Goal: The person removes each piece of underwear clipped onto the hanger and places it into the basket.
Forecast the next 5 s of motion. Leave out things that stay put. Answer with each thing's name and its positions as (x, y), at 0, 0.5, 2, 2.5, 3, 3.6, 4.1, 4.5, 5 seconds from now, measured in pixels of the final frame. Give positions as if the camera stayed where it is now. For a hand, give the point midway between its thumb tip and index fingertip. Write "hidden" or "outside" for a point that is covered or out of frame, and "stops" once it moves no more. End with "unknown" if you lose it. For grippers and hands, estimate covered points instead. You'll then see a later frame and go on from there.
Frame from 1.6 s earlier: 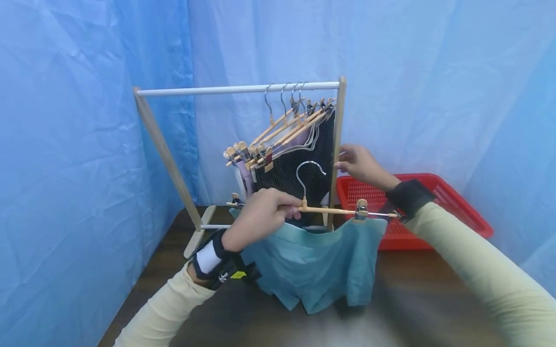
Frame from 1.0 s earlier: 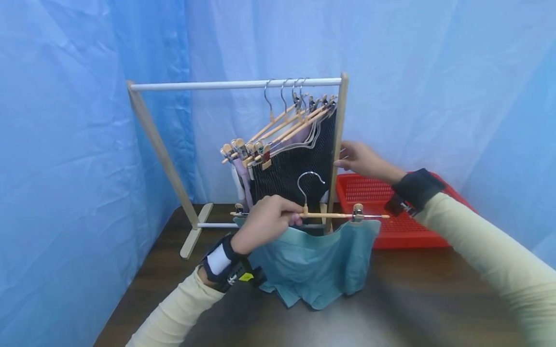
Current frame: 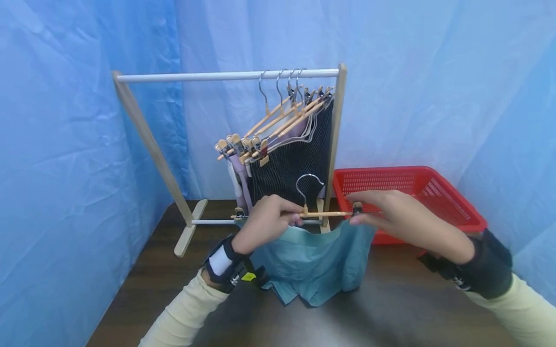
teal underwear: (311, 262) (312, 265) (306, 265) (296, 275) (284, 274) (293, 285) (307, 291) (306, 288) (269, 292)
wooden clip hanger: (307, 214) (309, 215) (312, 216) (313, 218) (315, 220) (317, 235) (320, 245) (318, 240) (320, 234)
left hand: (298, 215) (300, 216) (304, 217) (306, 219) (307, 223) (311, 243) (321, 247) (321, 242) (319, 236)
right hand: (346, 214) (349, 219) (351, 215) (352, 216) (354, 218) (349, 213) (341, 205) (339, 203) (287, 299)

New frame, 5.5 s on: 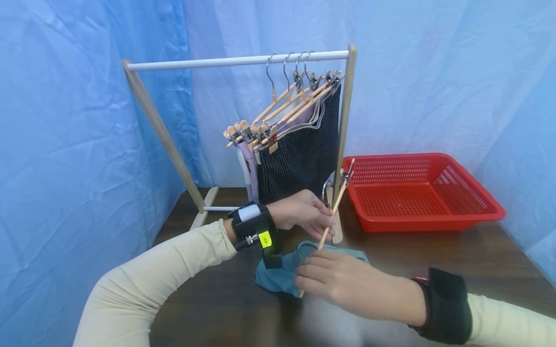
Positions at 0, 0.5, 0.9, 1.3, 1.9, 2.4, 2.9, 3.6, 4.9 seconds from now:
teal underwear: (285, 273) (286, 272) (286, 272) (294, 285) (294, 285) (294, 285) (294, 285) (291, 286) (303, 279)
wooden clip hanger: (329, 222) (330, 223) (330, 223) (332, 223) (332, 220) (323, 192) (284, 162) (251, 176) (245, 173)
left hand: (330, 223) (330, 225) (329, 225) (331, 227) (334, 220) (326, 190) (286, 167) (256, 185) (250, 180)
right hand: (299, 296) (299, 294) (298, 294) (299, 295) (299, 290) (307, 259) (303, 247) (289, 272) (303, 264)

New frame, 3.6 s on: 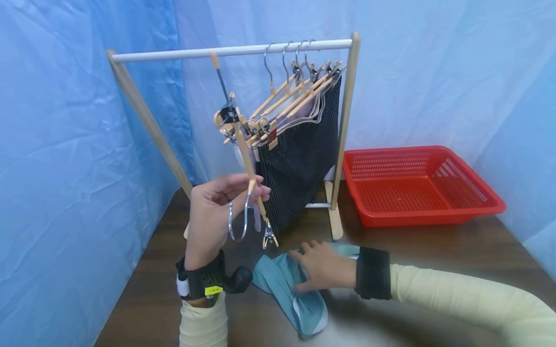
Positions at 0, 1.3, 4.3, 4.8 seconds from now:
teal underwear: (294, 287) (306, 279) hidden (429, 198)
wooden clip hanger: (250, 175) (244, 172) (218, 170) (217, 171)
left hand: (256, 184) (249, 179) (227, 178) (226, 177)
right hand: (289, 270) (303, 262) unknown

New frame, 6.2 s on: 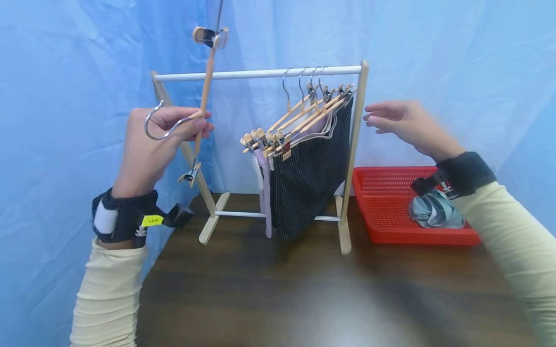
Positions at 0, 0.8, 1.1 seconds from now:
wooden clip hanger: (202, 113) (197, 135) hidden
left hand: (208, 117) (197, 137) unknown
right hand: (362, 116) (348, 119) unknown

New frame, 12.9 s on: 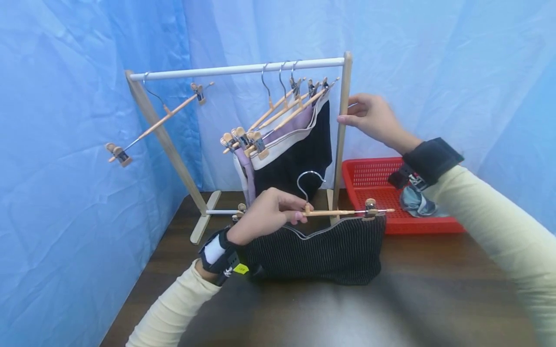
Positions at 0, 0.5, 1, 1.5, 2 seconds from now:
wooden clip hanger: (310, 213) (310, 213) (310, 207) (312, 202) (313, 199)
left hand: (304, 213) (304, 214) (305, 208) (307, 200) (307, 198)
right hand: (337, 112) (358, 129) (359, 196) (355, 197) (354, 193)

